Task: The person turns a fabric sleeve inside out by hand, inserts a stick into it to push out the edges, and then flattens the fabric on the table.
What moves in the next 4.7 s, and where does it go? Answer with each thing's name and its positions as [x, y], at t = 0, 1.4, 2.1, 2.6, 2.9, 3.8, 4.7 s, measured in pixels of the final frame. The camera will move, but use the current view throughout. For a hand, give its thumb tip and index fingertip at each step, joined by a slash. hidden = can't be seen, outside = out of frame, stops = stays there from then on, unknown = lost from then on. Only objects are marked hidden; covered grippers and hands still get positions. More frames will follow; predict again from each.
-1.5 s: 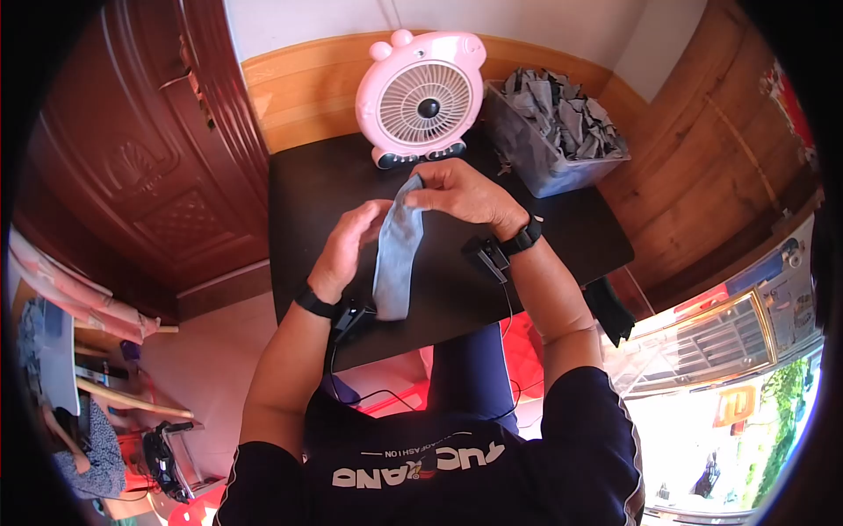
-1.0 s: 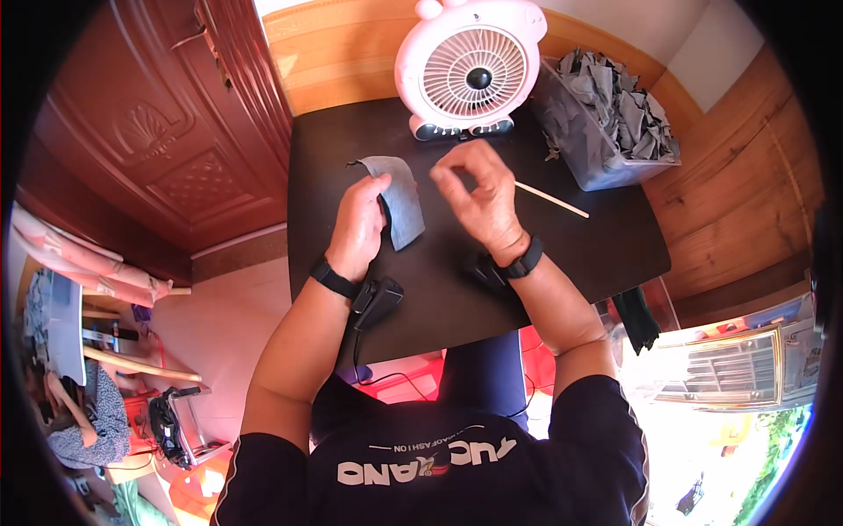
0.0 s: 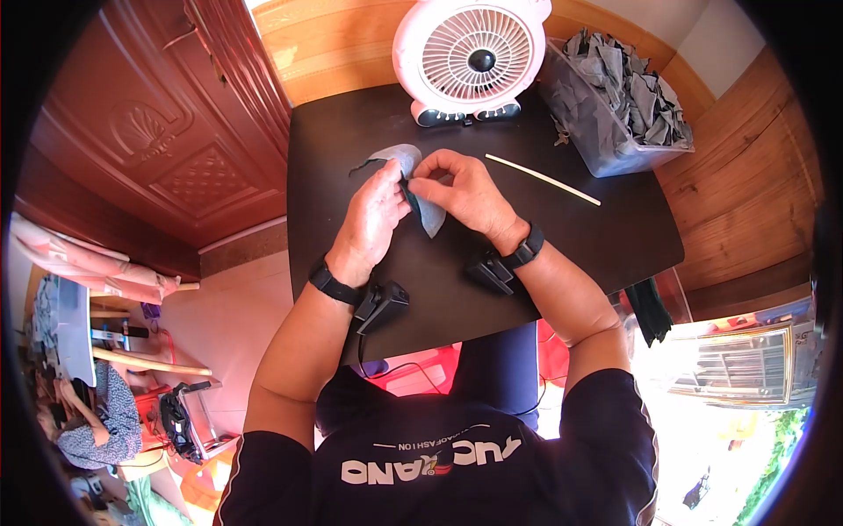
gray-blue and dark green fabric sleeve: [412, 180] [419, 186] [414, 183] [416, 178] [406, 184] [411, 137] [408, 180]
left hand: [388, 163]/[411, 163] [415, 188]/[416, 194] [404, 183]/[409, 186] [388, 167]/[391, 163] [387, 165]/[415, 161] [410, 171]/[412, 169] [446, 209]/[453, 198]
right hand: [419, 188]/[419, 182] [424, 190]/[427, 187] [424, 193]/[419, 181] [421, 188]/[419, 177] [420, 188]/[404, 171] [420, 214]/[420, 145] [427, 183]/[402, 183]

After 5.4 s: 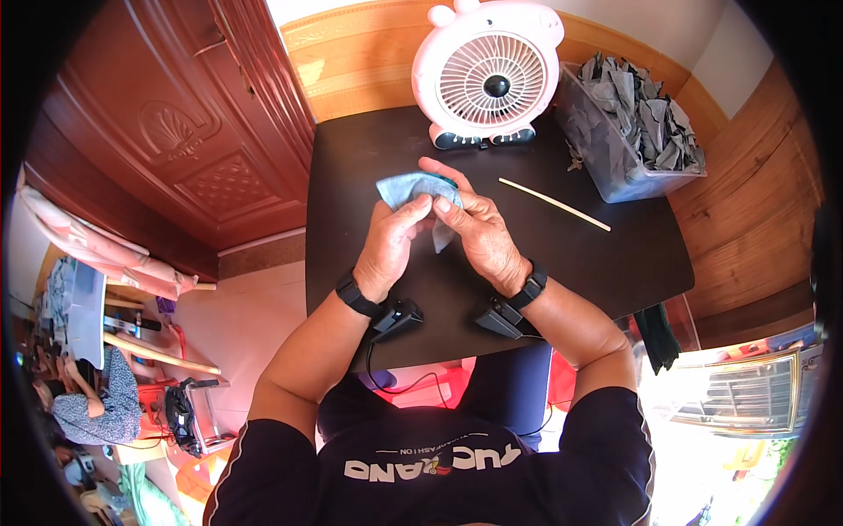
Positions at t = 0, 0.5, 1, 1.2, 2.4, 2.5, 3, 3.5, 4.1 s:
gray-blue and dark green fabric sleeve: [424, 192] [419, 195] [436, 196] [434, 205] [428, 226] [432, 222] [431, 230] [428, 230] [438, 220]
left hand: [421, 197]/[436, 182] [431, 213]/[439, 222] [407, 189]/[428, 185] [424, 197]/[433, 199] [420, 201]/[424, 202] [424, 198]/[434, 195] [419, 202]/[429, 198] [420, 205]/[429, 204] [435, 206]/[442, 211]
right hand: [441, 200]/[417, 198] [426, 217]/[405, 192] [434, 203]/[425, 180] [429, 212]/[417, 200] [421, 253]/[407, 199] [426, 251]/[413, 192] [423, 260]/[413, 234] [423, 257]/[413, 232] [426, 243]/[422, 222]

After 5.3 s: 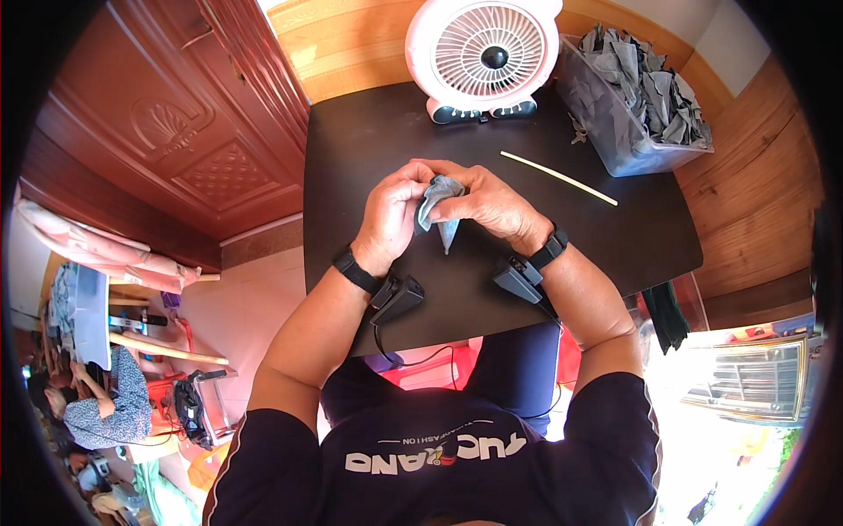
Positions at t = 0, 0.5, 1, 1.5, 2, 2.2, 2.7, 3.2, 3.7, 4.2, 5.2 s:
gray-blue and dark green fabric sleeve: [441, 197] [439, 193] [449, 165] [448, 166] [436, 171] [430, 169] [443, 170] [407, 166] [425, 191] [424, 174] [389, 173]
left hand: [418, 187]/[429, 185] [414, 180]/[427, 178] [437, 178]/[438, 182] [441, 181]/[431, 180] [433, 178]/[425, 178] [424, 176]/[422, 173] [437, 186]/[428, 177] [408, 176]/[414, 157] [418, 186]/[430, 189] [439, 181]/[426, 171] [376, 165]/[391, 159]
right hand: [435, 218]/[415, 189] [435, 189]/[430, 180] [449, 165]/[458, 161] [447, 168]/[455, 162] [438, 173]/[433, 170] [433, 177]/[430, 171] [451, 173]/[460, 164] [430, 192]/[427, 172] [438, 179]/[442, 176] [437, 168]/[446, 175] [446, 150]/[446, 147]

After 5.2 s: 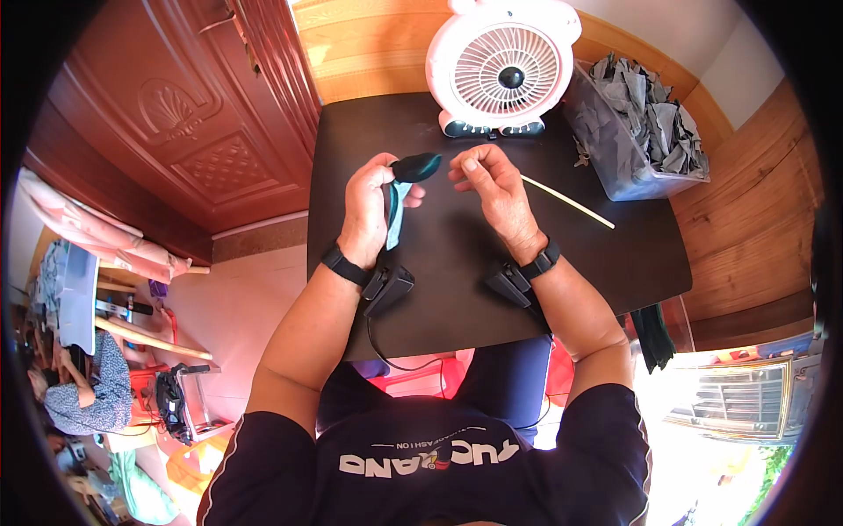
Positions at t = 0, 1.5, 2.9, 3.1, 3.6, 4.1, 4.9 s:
gray-blue and dark green fabric sleeve: [403, 181] [460, 180] [444, 155] [423, 155] [420, 144] [460, 178] [451, 205]
left hand: [392, 172]/[406, 168] [408, 163]/[405, 160] [416, 168]/[443, 170] [402, 167]/[430, 161] [402, 154]/[437, 146] [404, 161]/[403, 145] [437, 200]/[445, 193]
right hand: [462, 164]/[461, 161] [486, 164]/[488, 162] [442, 216]/[447, 201] [437, 217]/[437, 199] [440, 209]/[426, 181] [462, 190]/[464, 157] [458, 197]/[450, 186]

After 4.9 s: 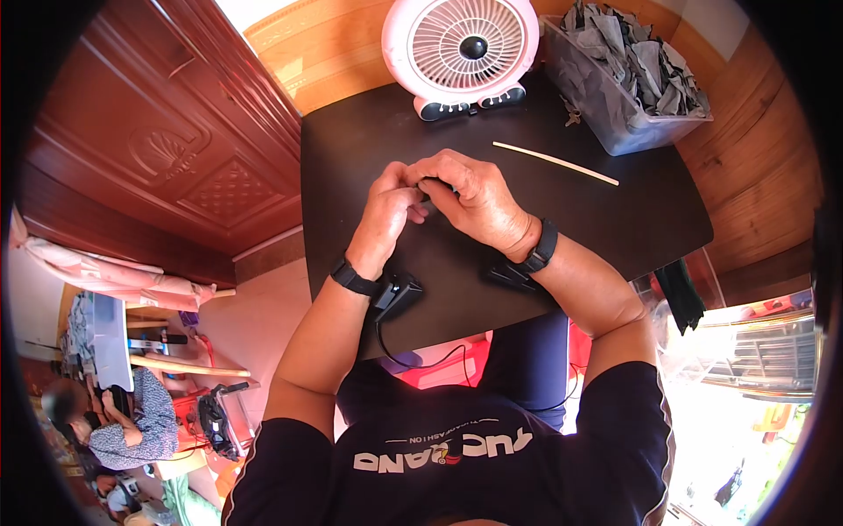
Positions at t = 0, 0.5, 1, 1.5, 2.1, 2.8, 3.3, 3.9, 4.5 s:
gray-blue and dark green fabric sleeve: [428, 192] [404, 159] [394, 157] [432, 153] [429, 162] [414, 183] [414, 186] [411, 211] [407, 219]
left hand: [417, 189]/[424, 180] [381, 165]/[389, 145] [376, 163]/[388, 152] [394, 166]/[405, 158] [416, 174]/[433, 165] [400, 177]/[408, 173] [407, 183]/[413, 168] [404, 169]/[405, 172] [400, 171]/[402, 179]
right hand: [430, 183]/[416, 174] [427, 190]/[420, 180] [418, 192]/[413, 177] [423, 171]/[418, 161] [428, 156]/[422, 160] [424, 193]/[428, 170] [433, 183]/[434, 173] [419, 208]/[410, 202] [419, 198]/[410, 193]

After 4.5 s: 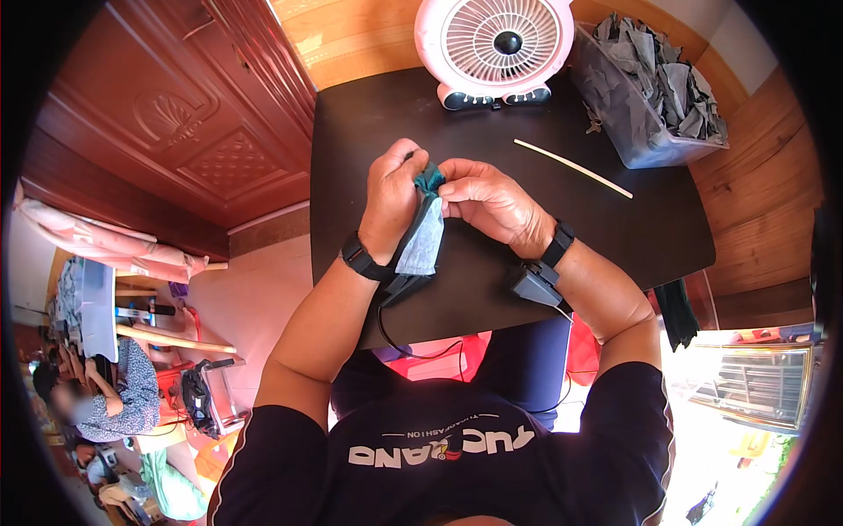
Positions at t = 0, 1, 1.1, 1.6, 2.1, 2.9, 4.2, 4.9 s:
gray-blue and dark green fabric sleeve: [427, 208] [415, 150] [418, 154] [421, 166] [448, 141] [442, 159] [419, 201] [430, 133]
left hand: [423, 157]/[424, 165] [432, 174]/[442, 174] [435, 185]/[447, 184] [430, 192]/[440, 188] [442, 177]/[450, 172] [438, 163]/[433, 162] [422, 165]/[431, 162] [421, 175]/[436, 180]
right hand: [443, 187]/[434, 181] [443, 174]/[435, 157] [446, 169]/[438, 163] [440, 181]/[440, 170] [458, 167]/[465, 155] [460, 157]/[450, 158] [436, 200]/[430, 187] [457, 194]/[433, 140]

